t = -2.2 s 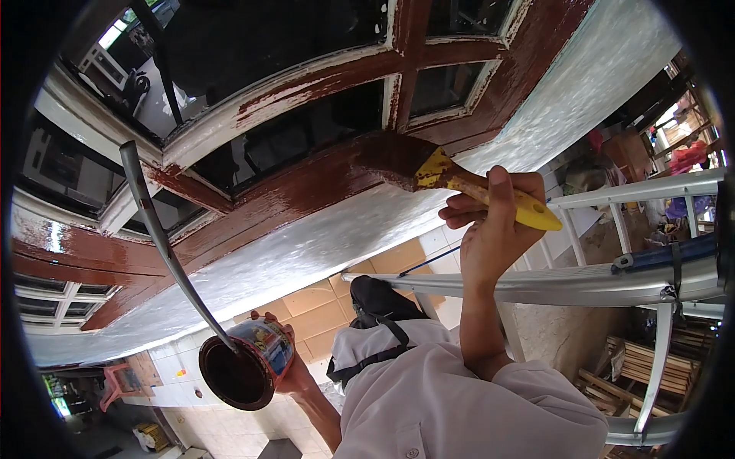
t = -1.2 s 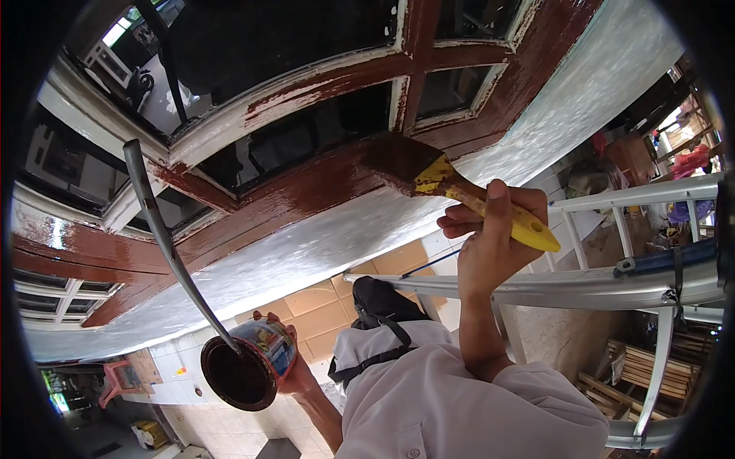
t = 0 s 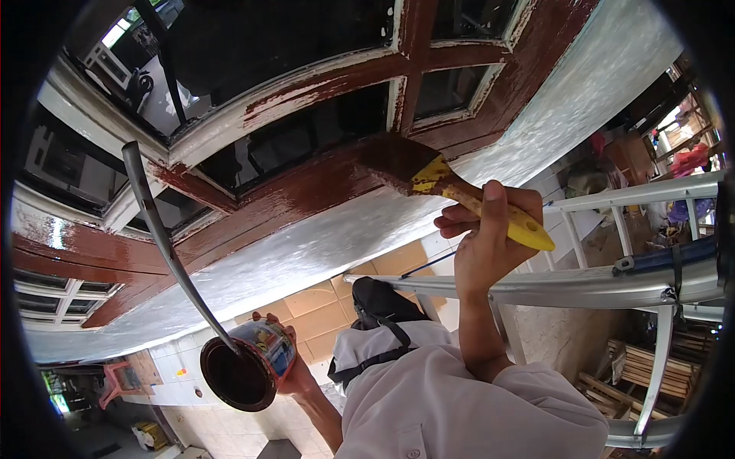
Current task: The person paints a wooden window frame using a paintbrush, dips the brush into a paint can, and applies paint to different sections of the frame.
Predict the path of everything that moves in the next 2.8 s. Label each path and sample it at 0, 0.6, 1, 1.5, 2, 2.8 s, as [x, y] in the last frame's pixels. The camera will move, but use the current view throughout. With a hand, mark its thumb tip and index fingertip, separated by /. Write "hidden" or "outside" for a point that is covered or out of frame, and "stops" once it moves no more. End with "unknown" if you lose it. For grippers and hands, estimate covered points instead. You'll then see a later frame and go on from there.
right hand: [495, 186]/[494, 189] [484, 197]/[492, 190] [495, 190]/[496, 187] [506, 189]/[503, 190] [505, 188]/[506, 192] [493, 185]/[491, 186]

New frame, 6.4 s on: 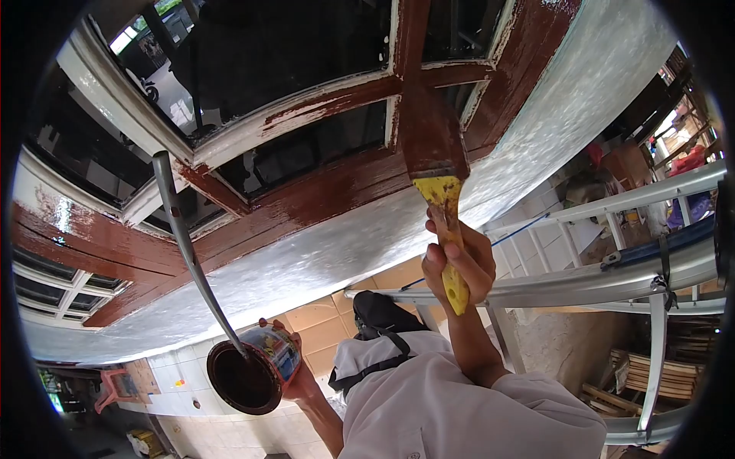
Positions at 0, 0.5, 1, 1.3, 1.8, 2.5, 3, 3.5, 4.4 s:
yellow-handled paintbrush: [440, 193] [414, 204] [415, 190] [443, 201] [416, 203] [409, 200] [413, 184] [423, 210] [433, 199]
open paint can with a gray stirring rod: [254, 369] [257, 365] [260, 362] [259, 360] [263, 356] [264, 359] stops
left hand: [253, 378]/[247, 332] [255, 372]/[253, 328] [256, 370]/[256, 325] [255, 369]/[256, 323] [260, 362]/[258, 322] [260, 363]/[261, 319] [262, 364]/[258, 326] unknown
right hand: [423, 247]/[446, 239] [412, 247]/[425, 242] [400, 233]/[415, 227] [431, 245]/[457, 245] [411, 242]/[422, 240] [400, 240]/[403, 236] [401, 230]/[412, 230] [418, 255]/[430, 255] [429, 255]/[445, 255]

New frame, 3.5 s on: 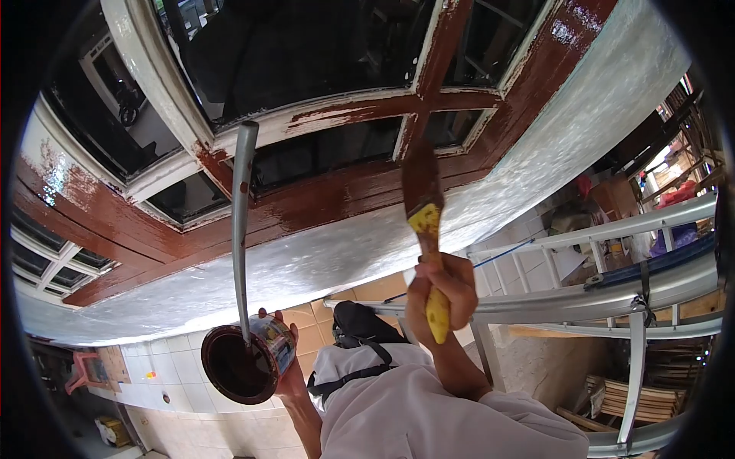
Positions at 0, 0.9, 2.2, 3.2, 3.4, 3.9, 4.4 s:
yellow-handled paintbrush: [426, 221] [438, 212] [436, 229] [432, 212] [446, 223] [412, 223] [403, 219]
right hand: [417, 264]/[430, 264] [429, 264]/[446, 264] [449, 272]/[466, 269] [458, 238]/[468, 235] [473, 246]/[482, 244] [404, 256]/[410, 257] [384, 251]/[389, 249]

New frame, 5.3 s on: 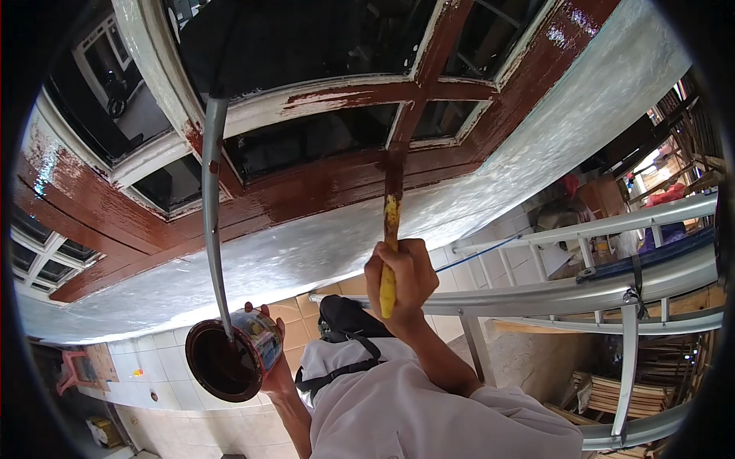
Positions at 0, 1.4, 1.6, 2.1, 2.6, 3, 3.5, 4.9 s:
yellow-handled paintbrush: [393, 213] [408, 218] [415, 208] [417, 219] [413, 218] [407, 209] [400, 208] [407, 213]
right hand: [379, 252]/[382, 248] [399, 252]/[413, 250] [403, 248]/[416, 246] [406, 258]/[420, 260] [409, 250]/[421, 248] [392, 245]/[402, 243] [390, 241]/[397, 241] [393, 244]/[400, 247]

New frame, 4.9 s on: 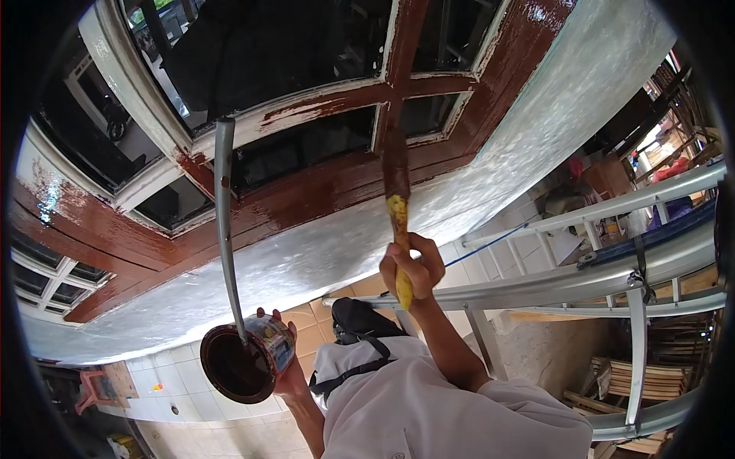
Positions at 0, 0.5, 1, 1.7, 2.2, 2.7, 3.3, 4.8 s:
yellow-handled paintbrush: [397, 212] [379, 212] [382, 202] [388, 193] [393, 186] [415, 219] [415, 215] [421, 213]
open paint can with a gray stirring rod: [246, 358] [246, 358] [245, 360] [246, 358] [244, 357] [248, 357] [255, 349] [259, 346]
left hand: [242, 359]/[240, 324] [242, 363]/[239, 327] [242, 368]/[242, 323] [241, 369]/[241, 324] [239, 366]/[240, 323] [244, 364]/[241, 325] [250, 362]/[253, 316] [254, 353]/[264, 307]
right hand: [387, 244]/[391, 246] [367, 244]/[368, 238] [368, 235]/[366, 231] [376, 232]/[375, 225] [379, 225]/[385, 223] [410, 257]/[429, 255] [424, 246]/[437, 241] [441, 234]/[445, 234]

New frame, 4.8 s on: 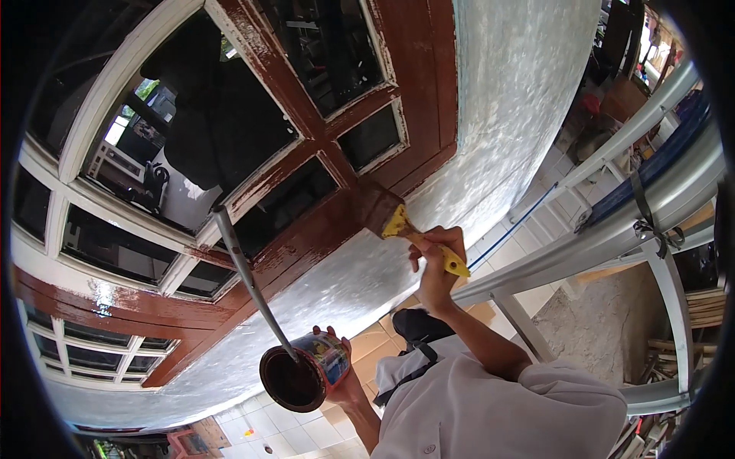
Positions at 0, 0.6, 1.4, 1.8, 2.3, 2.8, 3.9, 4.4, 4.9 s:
yellow-handled paintbrush: [401, 226] [364, 248] [405, 218] [444, 198] [413, 203] [434, 193] [425, 197] [429, 196] [460, 242]
open paint can with a gray stirring rod: [303, 372] [303, 375] [304, 373] [305, 368] [307, 363] [308, 363] [303, 370] [305, 366] [315, 362]
left hand: [299, 377]/[303, 339] [298, 383]/[298, 343] [300, 379]/[304, 340] [303, 374]/[308, 334] [305, 370]/[313, 329] [304, 371]/[312, 329] [301, 378]/[304, 338] [301, 373]/[307, 333] [309, 364]/[310, 330]
right hand: [425, 241]/[431, 238] [398, 242]/[403, 241] [440, 218]/[444, 217] [475, 214]/[476, 213] [433, 229]/[439, 226] [463, 210]/[462, 210] [448, 218]/[455, 217] [453, 216]/[459, 215] [507, 224]/[495, 233]

